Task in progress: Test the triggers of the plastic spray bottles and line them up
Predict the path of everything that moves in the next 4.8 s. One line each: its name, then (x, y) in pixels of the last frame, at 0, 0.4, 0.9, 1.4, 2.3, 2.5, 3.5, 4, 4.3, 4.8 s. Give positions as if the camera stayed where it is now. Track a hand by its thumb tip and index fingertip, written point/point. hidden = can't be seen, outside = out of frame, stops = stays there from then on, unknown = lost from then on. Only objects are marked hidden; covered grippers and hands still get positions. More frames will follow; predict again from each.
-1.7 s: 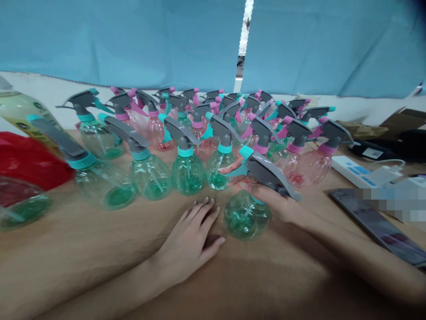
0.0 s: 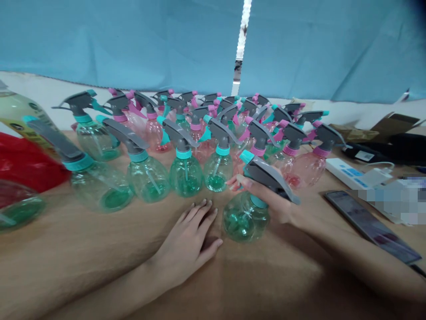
right hand: (238, 180)/(237, 190) (236, 186)/(225, 171) (237, 188)/(224, 169) (240, 190)/(223, 166) (234, 186)/(225, 166) (230, 188)/(221, 165) (229, 187)/(232, 181) (229, 199)/(228, 173) (230, 198)/(225, 168) (234, 194)/(226, 168)

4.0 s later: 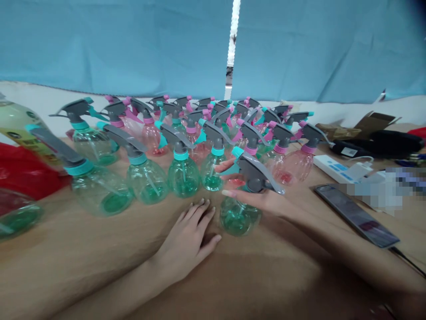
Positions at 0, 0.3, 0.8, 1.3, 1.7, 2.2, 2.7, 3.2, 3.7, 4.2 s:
right hand: (225, 195)/(223, 171) (226, 194)/(221, 167) (230, 191)/(221, 167) (234, 192)/(221, 167) (226, 187)/(230, 177) (227, 187)/(224, 171) (230, 188)/(220, 164) (228, 188)/(220, 166) (228, 189)/(222, 175) (229, 188)/(222, 160)

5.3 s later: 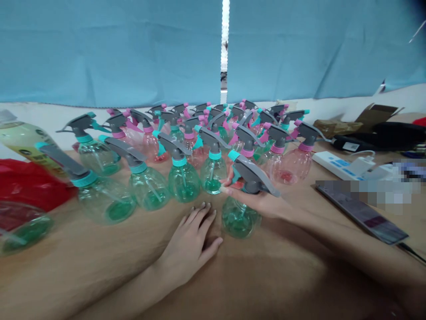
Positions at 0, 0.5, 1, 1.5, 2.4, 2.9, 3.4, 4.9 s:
green spray bottle with grey and teal trigger head: (244, 206) (242, 206) (242, 206) (242, 206) (245, 207) hidden hidden (93, 278)
left hand: (219, 238)/(216, 213) (219, 238)/(216, 214) (220, 238)/(216, 214) (220, 238)/(216, 213) (220, 238)/(216, 213) (221, 237)/(216, 212) (221, 235)/(217, 212) (108, 304)/(67, 265)
right hand: (222, 190)/(226, 183) (225, 191)/(217, 160) (224, 191)/(221, 162) (224, 191)/(219, 164) (224, 190)/(228, 184) unknown

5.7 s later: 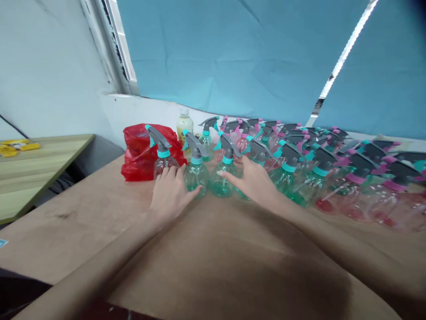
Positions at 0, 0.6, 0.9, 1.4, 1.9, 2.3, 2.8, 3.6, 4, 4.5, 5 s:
green spray bottle with grey and teal trigger head: (226, 172) (224, 175) (237, 193) (311, 231) (349, 228) (355, 224) (354, 225) (373, 220) (367, 220) stops
left hand: (200, 184)/(187, 166) (200, 181)/(187, 162) (236, 212)/(217, 181) (326, 261)/(313, 214) (364, 255)/(339, 214) (363, 249)/(344, 203) (358, 256)/(337, 207) (323, 242)/(307, 213) (317, 235)/(306, 211) stops
right hand: (220, 173)/(235, 164) (221, 173)/(225, 160) (239, 198)/(241, 187) (361, 242)/(349, 228) (397, 201)/(373, 192) (383, 200)/(369, 185) (379, 198)/(370, 189) (381, 190)/(377, 202) (372, 192)/(356, 187) (369, 194)/(351, 179) (367, 194)/(352, 186)

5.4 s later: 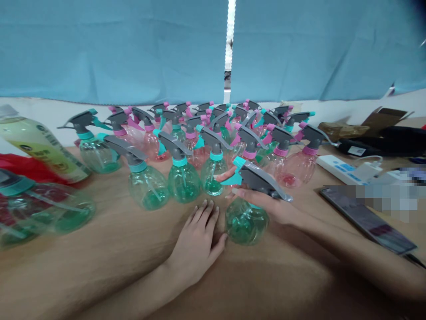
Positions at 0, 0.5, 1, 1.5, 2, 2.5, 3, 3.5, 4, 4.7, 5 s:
right hand: (233, 193)/(221, 180) (233, 192)/(221, 180) (233, 184)/(236, 192) (235, 184)/(245, 192) (234, 186)/(229, 180) (235, 187)/(230, 181) (234, 188)/(229, 180) (235, 189)/(226, 179) (234, 193)/(224, 184) (236, 184)/(233, 192) (233, 189)/(227, 182)

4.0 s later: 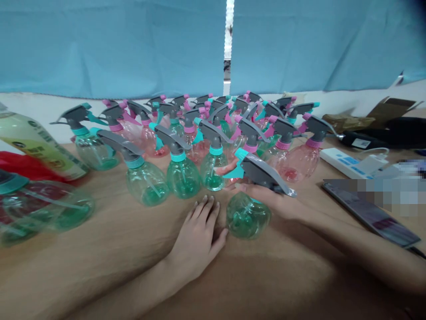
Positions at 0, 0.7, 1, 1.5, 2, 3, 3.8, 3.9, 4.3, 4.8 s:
right hand: (234, 189)/(223, 179) (236, 179)/(233, 187) (233, 184)/(227, 177) (235, 184)/(223, 171) (234, 185)/(224, 170) unknown

